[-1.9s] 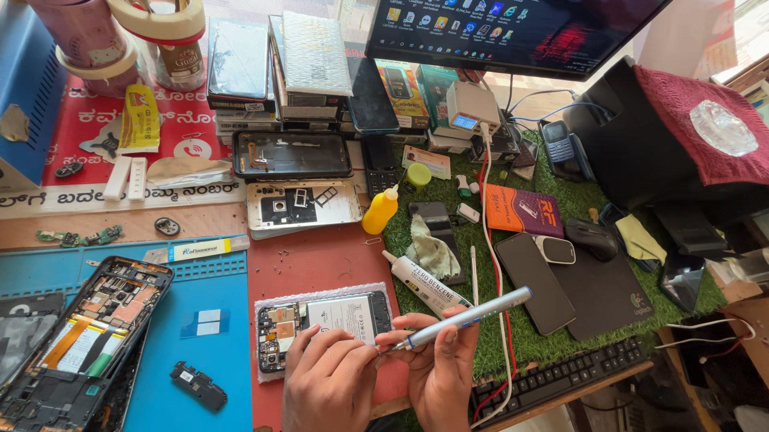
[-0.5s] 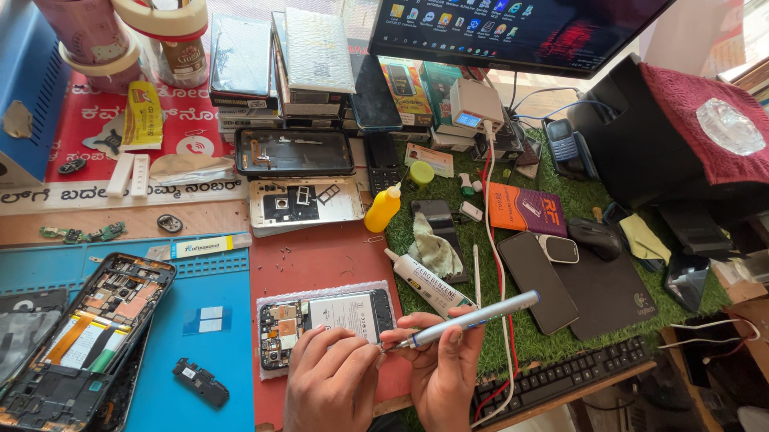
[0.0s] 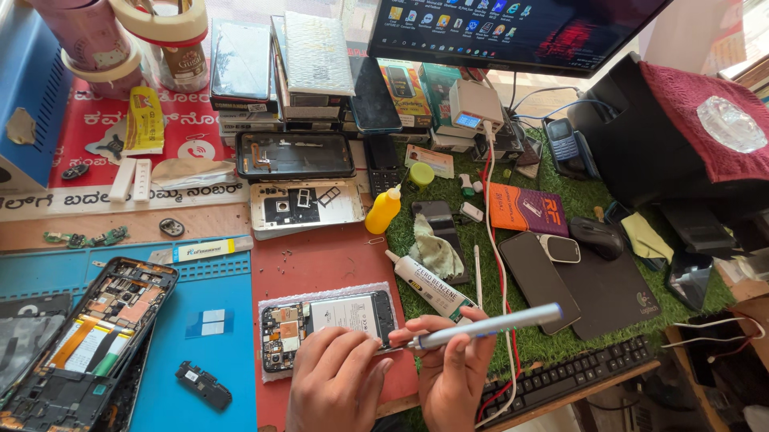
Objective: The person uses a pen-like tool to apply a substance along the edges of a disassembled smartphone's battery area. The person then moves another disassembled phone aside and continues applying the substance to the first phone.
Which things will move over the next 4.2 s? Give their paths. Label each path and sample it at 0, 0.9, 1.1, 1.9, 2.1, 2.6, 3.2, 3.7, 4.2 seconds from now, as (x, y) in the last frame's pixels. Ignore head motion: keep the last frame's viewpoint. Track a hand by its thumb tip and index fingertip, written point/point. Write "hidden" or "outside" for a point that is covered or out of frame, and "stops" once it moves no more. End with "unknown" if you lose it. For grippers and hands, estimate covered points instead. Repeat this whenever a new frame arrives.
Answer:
gray pen-like electric screwdriver with blue cap: (483, 328) (461, 331) stops
left hand: (385, 363)/(374, 340) (388, 374)/(375, 340) (389, 374)/(376, 341) (390, 372)/(378, 340) (390, 373)/(379, 340) (517, 389)/(507, 370) outside/(626, 428) (363, 376)/(367, 362) (363, 377)/(367, 360)
right hand: (465, 340)/(462, 308) (429, 343)/(440, 304) (429, 344)/(439, 304) (427, 343)/(438, 305) (426, 344)/(436, 310) (428, 343)/(435, 311) (426, 344)/(431, 314) stops

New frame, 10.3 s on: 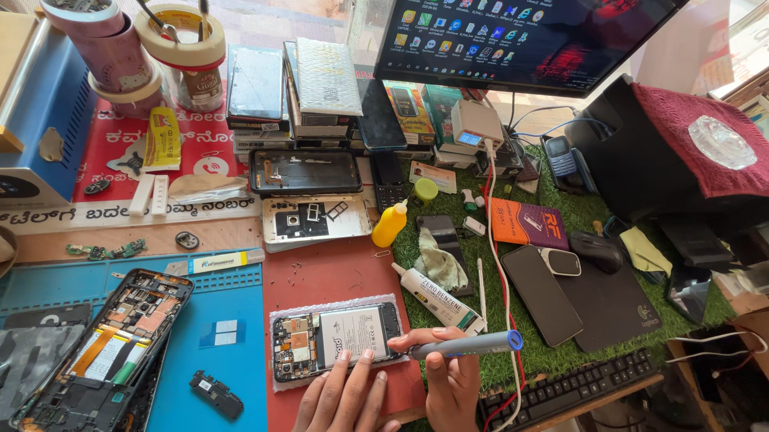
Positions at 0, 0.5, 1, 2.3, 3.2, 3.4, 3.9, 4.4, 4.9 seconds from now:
gray pen-like electric screwdriver with blue cap: (466, 346) (468, 352) (470, 349) (465, 349) (453, 341) (451, 337) stops
left hand: (398, 415)/(375, 372) (398, 417)/(376, 371) (399, 418)/(376, 372) (396, 419)/(374, 375) (396, 417)/(374, 370) (384, 391)/(367, 343) (373, 365)/(358, 316) stops
right hand: (434, 355)/(434, 330) (445, 361)/(437, 334) (440, 356)/(438, 333) (430, 354)/(434, 330) (417, 350)/(413, 338) (416, 348)/(414, 332) (413, 344)/(410, 331) (415, 342)/(414, 325) (413, 343)/(407, 333)

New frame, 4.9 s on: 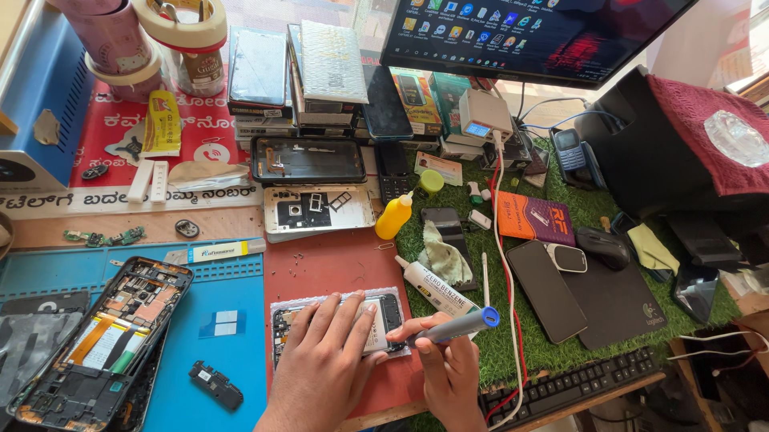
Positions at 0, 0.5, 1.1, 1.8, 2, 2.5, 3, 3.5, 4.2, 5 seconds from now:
gray pen-like electric screwdriver with blue cap: (457, 328) (496, 320) (514, 324) (427, 294) (431, 301) (426, 302) stops
left hand: (378, 357)/(364, 308) (381, 360)/(377, 315) (383, 370)/(379, 338) (279, 424)/(263, 411) (187, 428)/(165, 417) outside outside outside outside outside
right hand: (419, 337)/(413, 326) (472, 333)/(463, 308) (488, 331)/(483, 312) (423, 321)/(433, 302) (434, 323)/(442, 300) (431, 322)/(443, 304) stops

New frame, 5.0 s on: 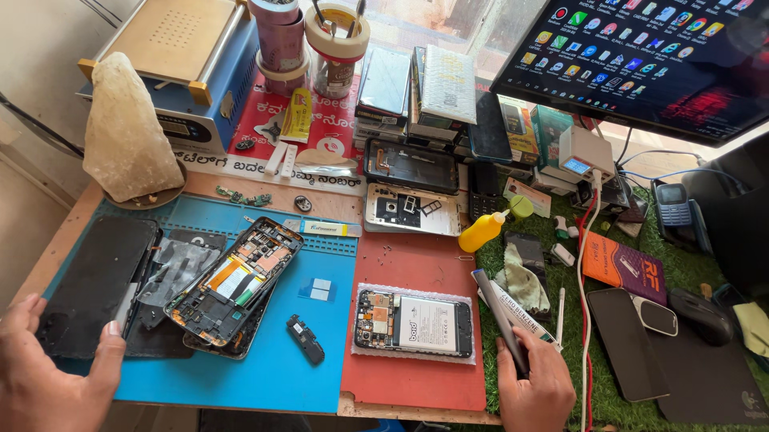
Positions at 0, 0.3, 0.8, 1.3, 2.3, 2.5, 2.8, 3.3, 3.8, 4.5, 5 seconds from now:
dark plastic phone midframe: (236, 280) (236, 280) (237, 282) (277, 314) (414, 323) stops
left hand: (115, 332)/(35, 312) (174, 333)/(104, 300) (224, 347)/(171, 276) (216, 345)/(222, 324) (363, 334)/(377, 316) (351, 332)/(368, 313) (409, 354)/(394, 291) (409, 356)/(403, 286) (408, 356)/(403, 285) (409, 356)/(403, 290) (408, 357)/(402, 293)

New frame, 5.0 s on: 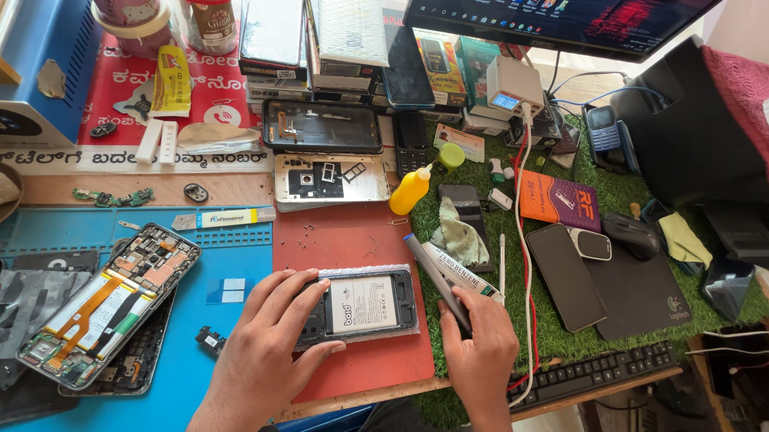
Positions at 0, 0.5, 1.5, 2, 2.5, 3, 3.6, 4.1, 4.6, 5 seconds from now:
gray pen-like electric screwdriver with blue cap: (439, 283) (439, 283) (443, 283) (534, 297) (514, 287) (506, 286) (506, 274) (477, 258) (466, 249) (449, 240)
dark plastic phone midframe: (348, 305) (350, 304) (352, 310) (365, 358) (359, 368) (358, 374) stops
left hand: (339, 348)/(322, 281) (339, 347)/(321, 283) (345, 353)/(331, 289) (355, 397)/(346, 318) (352, 411)/(339, 337) stops
right hand: (446, 308)/(458, 292) (447, 309)/(459, 292) (452, 310)/(464, 296) (525, 305)/(514, 286) (520, 295)/(497, 282) (497, 285)/(492, 278) (483, 273)/(485, 263) (442, 266)/(454, 250) (427, 261)/(438, 245) (414, 258)/(423, 229)

